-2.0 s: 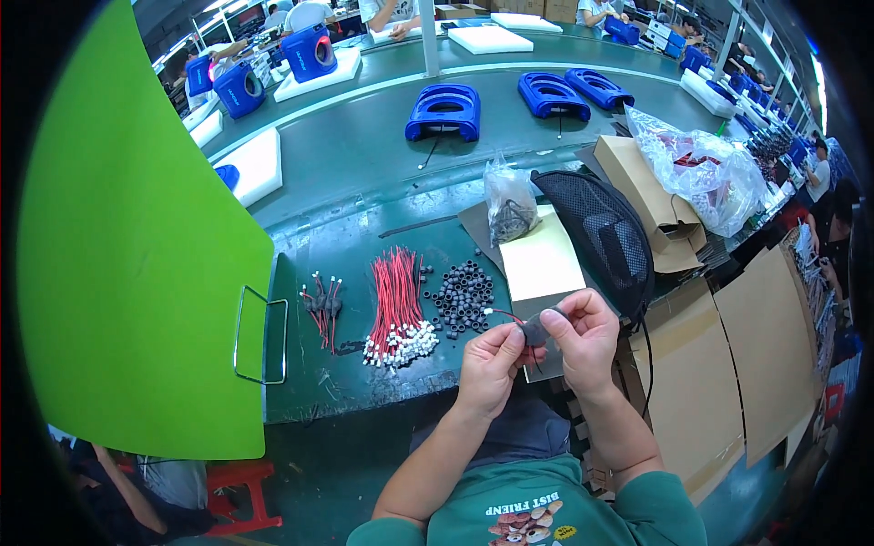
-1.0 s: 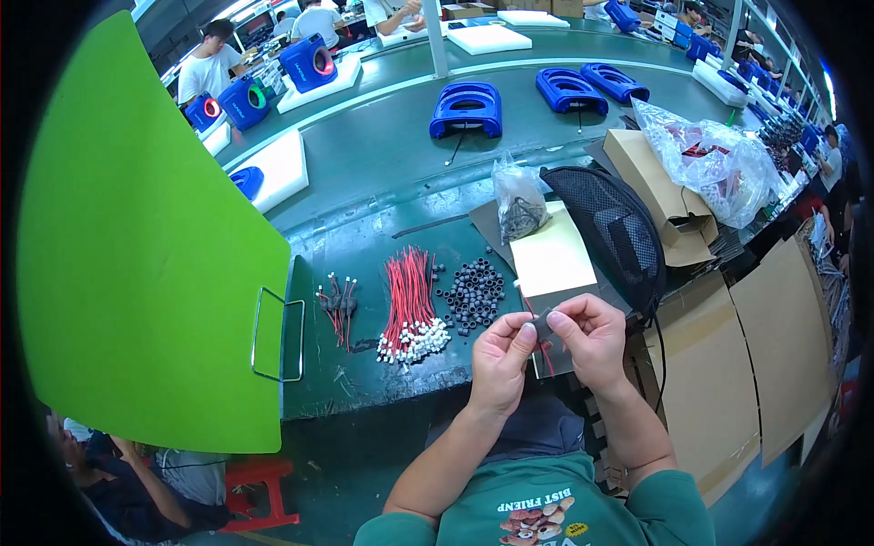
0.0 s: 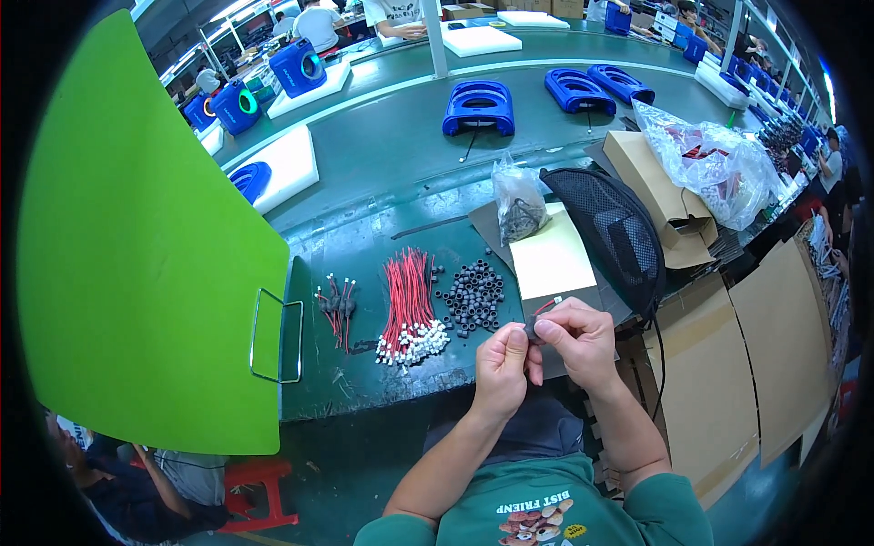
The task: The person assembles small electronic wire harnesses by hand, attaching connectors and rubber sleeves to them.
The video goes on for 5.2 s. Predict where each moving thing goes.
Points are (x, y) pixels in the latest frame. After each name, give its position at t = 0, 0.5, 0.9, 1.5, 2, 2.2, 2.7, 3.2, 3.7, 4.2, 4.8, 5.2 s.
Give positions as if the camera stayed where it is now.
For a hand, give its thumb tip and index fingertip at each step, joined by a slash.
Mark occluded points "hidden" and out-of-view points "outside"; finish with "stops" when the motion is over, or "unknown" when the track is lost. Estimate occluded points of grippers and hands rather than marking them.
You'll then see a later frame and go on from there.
red wire harness with gray foam wrap: (531, 330) (530, 344) (527, 346) (335, 313) (340, 309) hidden hidden hidden hidden hidden hidden hidden
red and black wire with white connector: hidden hidden hidden hidden hidden hidden hidden hidden hidden (390, 360) (537, 351) (573, 340)
left hand: (519, 326)/(539, 336) (510, 334)/(531, 363) (518, 346)/(539, 366) (335, 312)/(340, 322) (351, 321)/(349, 323) (383, 335)/(377, 337) (402, 339)/(400, 332) (397, 340)/(388, 335) (394, 347)/(386, 343) (391, 370)/(383, 367) (464, 349)/(459, 334) (489, 251)/(488, 248)
right hand: (544, 324)/(541, 323) (538, 334)/(529, 328) (531, 342)/(529, 341) (456, 362)/(459, 355) (455, 366)/(460, 358) (454, 366)/(459, 358) (456, 364)/(461, 356) (465, 409)/(460, 387) (499, 515)/(480, 508) (441, 395)/(424, 384) (540, 320)/(523, 318) (580, 321)/(566, 315)

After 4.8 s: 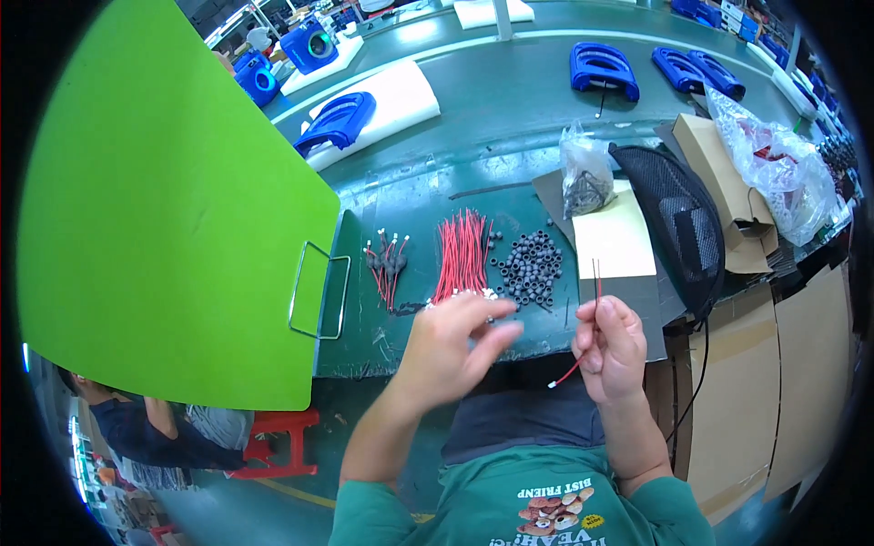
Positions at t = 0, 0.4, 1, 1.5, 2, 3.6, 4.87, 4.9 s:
red and black wire with white connector: (590, 337) (627, 331) (571, 320) (661, 243) (629, 225) (621, 268) (540, 343) (539, 343)
gray foam pad sheets with yellow backing: (616, 268) (616, 268) (616, 268) (616, 268) (613, 270) (617, 250) stops
left hand: (517, 325)/(514, 308) (551, 224)/(550, 220) (542, 233)/(540, 229) (540, 188)/(548, 192) (581, 154)/(573, 153) (567, 167)/(552, 150) (518, 328)/(531, 312) (519, 330)/(531, 312)
right hand: (598, 305)/(581, 300) (637, 313)/(624, 304) (581, 330)/(593, 333) (666, 250)/(664, 248) (634, 238)/(641, 235) (638, 285)/(631, 268) (552, 356)/(553, 354) (553, 356)/(554, 355)

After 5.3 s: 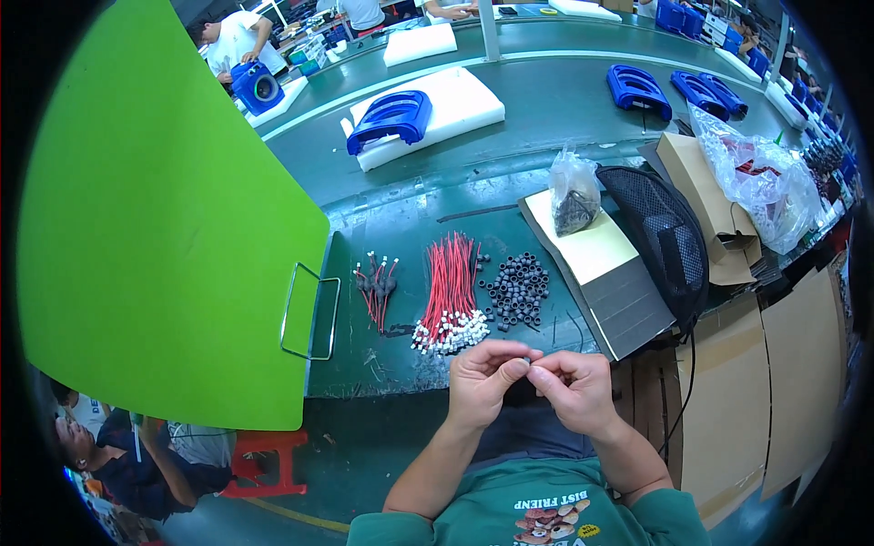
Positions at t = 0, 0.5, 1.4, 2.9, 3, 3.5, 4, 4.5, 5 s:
red and black wire with white connector: (530, 363) (517, 370) (529, 408) (523, 377) (525, 372) (530, 370) (506, 367) (493, 362) (491, 352)
small dark ring sleeve: (526, 359) hidden hidden (509, 387) (510, 386) (513, 388) (495, 372) (484, 365) (484, 360)
left hand: (522, 361)/(522, 334) (485, 354)/(498, 344) (500, 409)/(511, 401) (500, 404)/(506, 387) (498, 402)/(503, 387) (503, 386)/(510, 381) (480, 366)/(487, 364) (470, 360)/(474, 356) (471, 359)/(476, 351)
right hand: (534, 370)/(532, 373) (520, 389)/(510, 377) (547, 379)/(537, 372) (534, 354)/(522, 340) (538, 351)/(527, 336) (563, 344)/(552, 343) (519, 389)/(531, 383) (498, 380)/(509, 383) (491, 370)/(500, 371)

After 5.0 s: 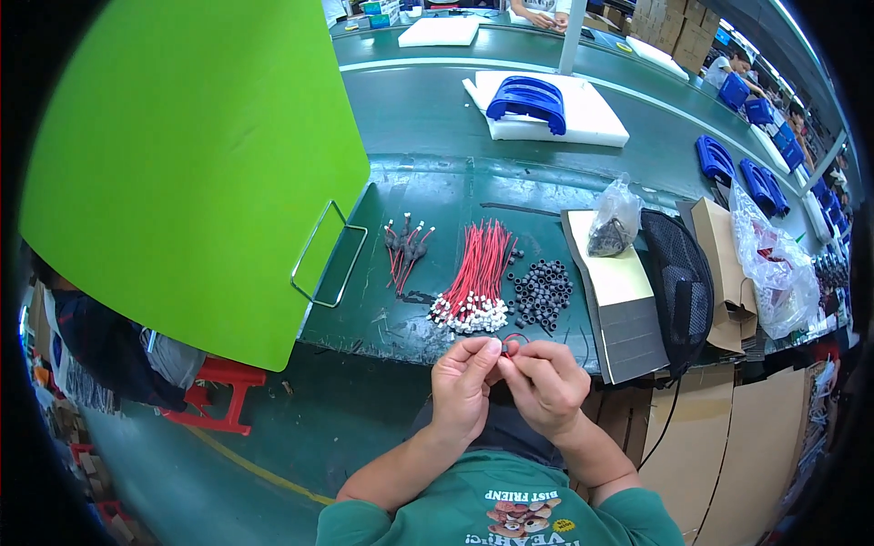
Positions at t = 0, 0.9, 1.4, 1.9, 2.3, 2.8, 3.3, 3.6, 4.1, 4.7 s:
red and black wire with white connector: (513, 343) (515, 384) (525, 389) (529, 384) (497, 358) (483, 352) (515, 376) (516, 379) (513, 373) (509, 376)
small dark ring sleeve: (504, 348) (509, 383) (519, 401) (533, 400) (507, 368) (495, 375) (516, 394) (515, 398) (507, 389) (506, 389)
left hand: (492, 344)/(498, 338) (501, 374)/(510, 374) (516, 399)/(525, 404) (526, 394)/(542, 390) (496, 362)/(511, 347) (488, 357)/(500, 347) (510, 389)/(520, 381) (511, 393)/(522, 387) (503, 386)/(515, 379) (501, 380)/(513, 376)
right hand: (509, 360)/(519, 362) (524, 336)/(521, 344) (542, 328)/(539, 340) (555, 317)/(546, 321) (512, 375)/(506, 372) (503, 384)/(507, 379) (524, 362)/(518, 351) (520, 354)/(517, 359) (519, 344)/(517, 359) (510, 356)/(508, 365)

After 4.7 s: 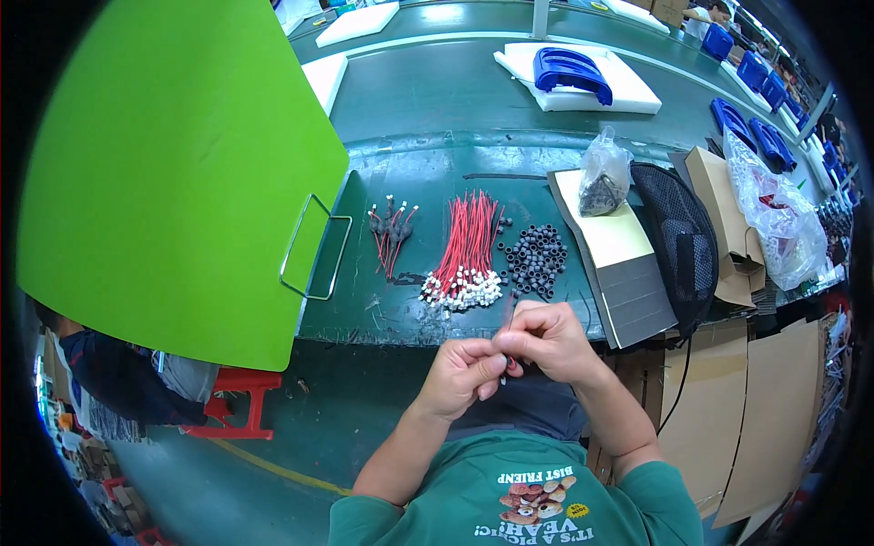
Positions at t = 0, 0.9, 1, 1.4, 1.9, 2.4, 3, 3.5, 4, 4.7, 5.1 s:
red and black wire with white connector: (508, 349) (484, 336) (487, 336) (520, 346) (539, 342) (551, 332) (580, 290) (568, 319) (573, 336) (574, 342) (581, 338)
small dark ring sleeve: (507, 363) (486, 344) (487, 345) (527, 347) (536, 352) (547, 340) (580, 293) (565, 315) (572, 333) (566, 343) (576, 341)
left hand: (500, 355)/(513, 350) (472, 325)/(478, 313) (474, 326)/(479, 313) (483, 323)/(508, 304) (530, 354)/(539, 357) (545, 348)/(556, 353) (589, 305)/(597, 301) (557, 312)/(570, 299) (565, 332)/(573, 323) (561, 328)/(574, 333) (568, 335)/(578, 335)
right hand: (506, 329)/(506, 338) (493, 355)/(494, 355) (496, 353)/(496, 353) (546, 316)/(543, 312) (554, 322)/(554, 317) (598, 289)/(591, 274) (623, 285)/(612, 287) (574, 342)/(567, 344) (589, 331)/(584, 327) (593, 316)/(588, 322) (597, 312)/(592, 315)

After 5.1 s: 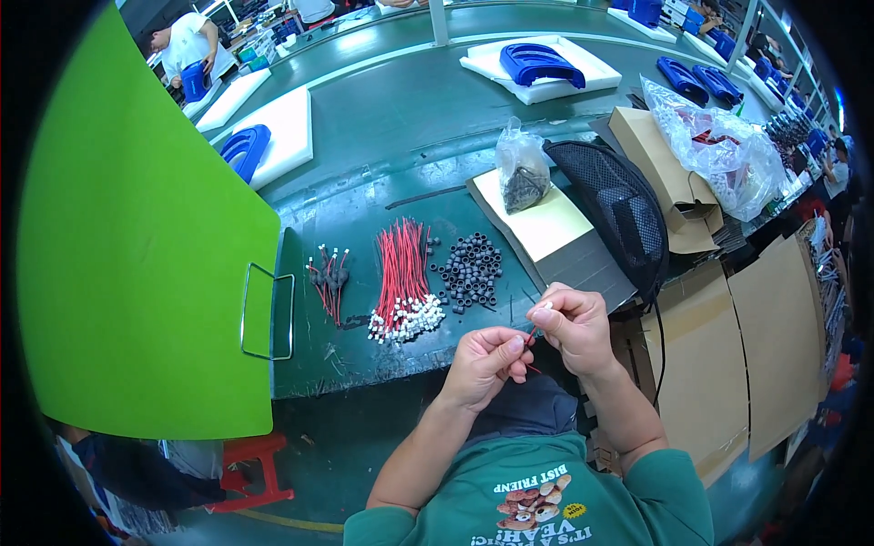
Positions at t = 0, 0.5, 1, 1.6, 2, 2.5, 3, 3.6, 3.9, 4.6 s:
red and black wire with white connector: (530, 339) (541, 287) (542, 288) (548, 291) (552, 290) (555, 292) (519, 288) (509, 281) (504, 284) (493, 288)
small dark ring sleeve: (527, 343) (542, 290) (544, 291) (552, 294) (554, 293) (558, 295) hidden hidden hidden hidden
gray adhesive foam strip: hidden hidden hidden hidden (561, 268) (588, 216) (554, 278) (523, 292) (525, 299) (519, 290)
left hand: (517, 339)/(528, 336) (540, 290)/(550, 292) (549, 294)/(551, 298) (557, 298)/(558, 304) (558, 298)/(558, 306) (561, 300)/(560, 309) (528, 299)/(533, 297) (522, 311)/(528, 295) (499, 311)/(505, 300) (500, 297)/(503, 287)
right hand: (538, 310)/(534, 314) (552, 248)/(543, 240) (553, 269)/(548, 265) (549, 266)/(549, 262) (558, 261)/(543, 246) (589, 195)/(591, 181) (642, 307)/(609, 252) (593, 344)/(575, 279) (594, 345)/(567, 284) (577, 350)/(559, 278)

